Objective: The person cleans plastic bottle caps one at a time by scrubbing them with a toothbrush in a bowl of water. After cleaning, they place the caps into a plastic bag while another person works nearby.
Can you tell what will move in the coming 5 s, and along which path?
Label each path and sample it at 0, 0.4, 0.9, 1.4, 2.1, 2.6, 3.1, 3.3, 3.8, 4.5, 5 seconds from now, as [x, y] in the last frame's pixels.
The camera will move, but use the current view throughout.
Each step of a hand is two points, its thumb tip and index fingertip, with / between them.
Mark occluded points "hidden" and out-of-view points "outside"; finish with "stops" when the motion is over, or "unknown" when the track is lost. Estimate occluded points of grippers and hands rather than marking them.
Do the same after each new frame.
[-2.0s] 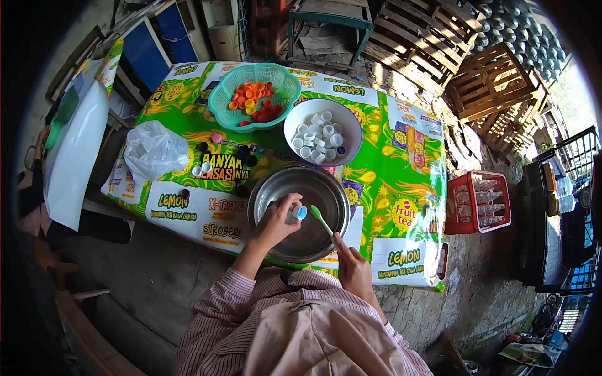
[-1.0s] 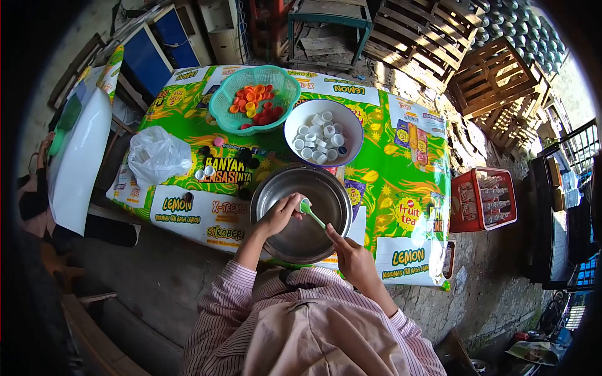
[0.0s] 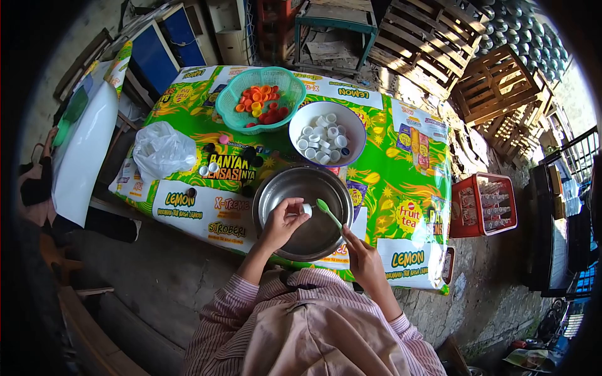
green toothbrush: [333, 217] [321, 220] [322, 219] [328, 218] [329, 219] [335, 225] [336, 232] [336, 233] [336, 234] [334, 229] [294, 221]
white bottle cap with blue top: [306, 210] [306, 215] [303, 214] [302, 211] [301, 215] [297, 218] [305, 225] [305, 230] [302, 223] [301, 146] [304, 130]
left hand: [305, 214]/[304, 202] [306, 220]/[302, 204] [303, 222]/[283, 184] [301, 215]/[297, 200] [291, 210]/[304, 215] [301, 224]/[302, 208] [308, 233]/[309, 213] [306, 238]/[302, 206] [304, 230]/[305, 207] [303, 149]/[291, 126] [207, 176]/[203, 164]
right hand: [347, 249]/[343, 226] [336, 249]/[333, 227] [336, 250]/[335, 226] [338, 251]/[339, 228] [338, 249]/[337, 228] [349, 258]/[347, 235] [348, 263]/[348, 241] [350, 265]/[349, 244] [346, 265]/[349, 241] [339, 257]/[346, 238] [301, 247]/[304, 228]

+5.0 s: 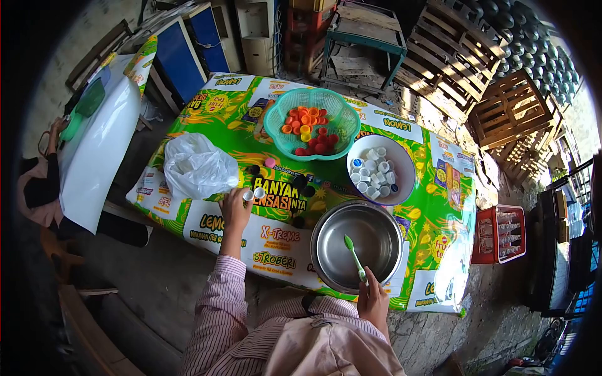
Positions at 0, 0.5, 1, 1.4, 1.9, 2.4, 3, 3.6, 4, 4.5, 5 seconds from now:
green toothbrush: [357, 259] [370, 257] [404, 266] [405, 267] [376, 265] [378, 261] [380, 263] [378, 263] [383, 253] [391, 251] [384, 258]
white bottle cap: [247, 196] [280, 214] [361, 254] [357, 252] [362, 255] [363, 251] stops
left hand: [251, 201]/[247, 188] [279, 226]/[278, 206] [359, 261]/[365, 249] [355, 259]/[361, 247] [361, 262]/[347, 221] [360, 259]/[346, 219] [366, 256]/[343, 217] [364, 256]/[355, 220] [371, 257]/[364, 237] [364, 250]/[367, 247] [358, 249]/[366, 247]
right hand: [363, 284]/[368, 267] [373, 282]/[381, 265] [405, 291]/[413, 276] [407, 291]/[413, 275] [388, 290]/[387, 271] [392, 286]/[389, 268] [392, 289]/[391, 270] [385, 292]/[385, 273] [390, 280]/[393, 259] [392, 279]/[396, 260] [388, 285]/[392, 266]

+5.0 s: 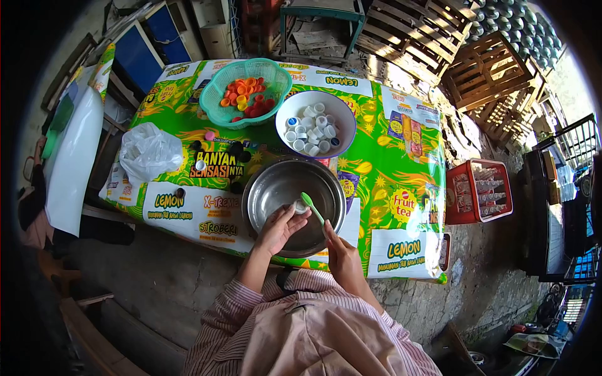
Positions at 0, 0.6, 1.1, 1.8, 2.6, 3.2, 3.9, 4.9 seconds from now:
green toothbrush: [317, 213] [315, 215] [327, 211] [322, 227] [331, 221] [329, 203] [290, 201] [338, 208]
white bottle cap: [301, 207] [298, 204] [302, 206] [285, 208] [292, 215] [302, 111] hidden hidden
white bottle cap with blue top: [200, 165] [200, 165] [200, 165] [200, 165] [200, 165] [200, 165] [196, 162] [292, 216]
left hand: [289, 206]/[299, 205] [288, 202]/[301, 202] [291, 205]/[300, 205] [287, 217]/[282, 211] [297, 225]/[293, 207] [315, 141]/[310, 112] [202, 168]/[197, 167] [290, 223]/[297, 205]
right hand: [327, 245]/[326, 222] [331, 246]/[327, 223] [338, 242]/[339, 219] [341, 258]/[334, 234] [342, 248]/[345, 225] [338, 235]/[342, 216] [295, 232]/[298, 213] [341, 238]/[344, 226]

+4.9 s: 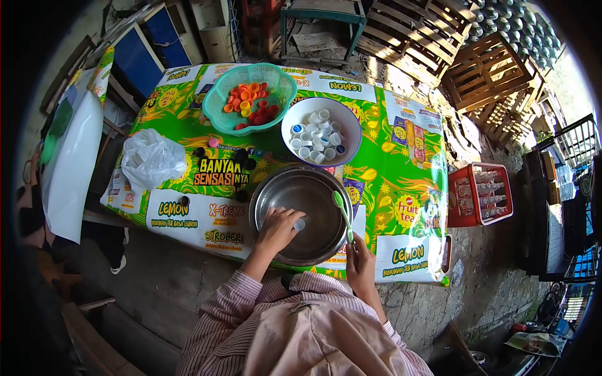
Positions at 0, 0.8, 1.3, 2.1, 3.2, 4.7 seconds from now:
green toothbrush: [345, 217] [319, 230] [322, 230] [322, 232] [321, 233] [324, 229]
white bottle cap with blue top: [299, 225] [302, 216] stops
left hand: [297, 231]/[303, 214] [304, 225]/[276, 188] [302, 223]/[302, 211] [294, 211]/[303, 214] [294, 210]/[304, 226] [301, 206]/[297, 227]
right hand: [349, 247]/[351, 234] [332, 258]/[331, 235] [338, 258]/[335, 236] [339, 260]/[332, 239] [339, 262]/[332, 240] [346, 253]/[339, 234]

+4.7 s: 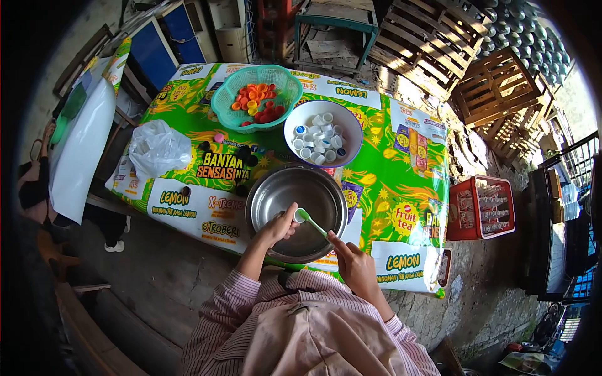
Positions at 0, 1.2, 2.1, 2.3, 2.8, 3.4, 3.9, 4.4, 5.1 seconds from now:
green toothbrush: [317, 227] [330, 219] [325, 215] [313, 219] [319, 213] [313, 221] [307, 215] [309, 209] [321, 218]
left hand: [296, 203]/[291, 224] [298, 220]/[290, 212] [298, 221]/[298, 205] [301, 223]/[302, 209] [299, 217]/[302, 206] [301, 223]/[299, 210] [289, 220]/[295, 201] [289, 213]/[289, 203] [296, 217]/[297, 208]
right hand: [338, 253]/[331, 233] [343, 251]/[342, 230] [334, 250]/[336, 225] [327, 253]/[325, 229] [331, 247]/[331, 222] [321, 254]/[322, 231] [319, 251]/[318, 224] [324, 244]/[321, 218] [338, 249]/[333, 223]

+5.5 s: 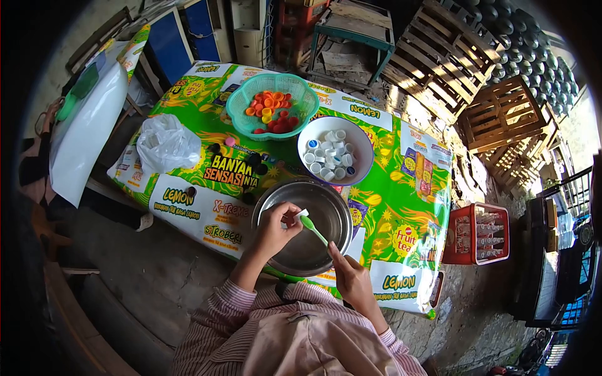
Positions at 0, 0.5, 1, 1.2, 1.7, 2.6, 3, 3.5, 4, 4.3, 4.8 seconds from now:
green toothbrush: [319, 235] [316, 234] [340, 236] [333, 239] [342, 224] [240, 163] [184, 128] [208, 123] [225, 120] [231, 115] [231, 115]
white bottle cap with blue top: [302, 215] [295, 221] [285, 219] [298, 226] [325, 163] hidden hidden hidden hidden hidden hidden
translucent white plastic bag: [167, 144] [167, 144] [167, 144] [167, 144] [167, 144] [167, 143] [162, 154] [188, 160] [197, 158] [210, 164] [210, 155]
left hand: [304, 222]/[300, 214] [297, 224]/[295, 217] [281, 223]/[285, 211] [292, 231]/[294, 221] [327, 179]/[329, 159] [194, 179]/[190, 159] [169, 186]/[167, 176] [172, 171]/[164, 151] [177, 155]/[183, 149] [183, 145]/[192, 145] [182, 149]/[182, 145]
right hand: [335, 266]/[331, 241] [327, 265]/[327, 242] [344, 269]/[348, 246] [337, 270]/[342, 247] [348, 252]/[352, 232] [220, 197]/[237, 193] [189, 161]/[191, 142] [196, 160]/[211, 143] [211, 146]/[216, 143] [222, 141]/[221, 137] [225, 136]/[226, 132]

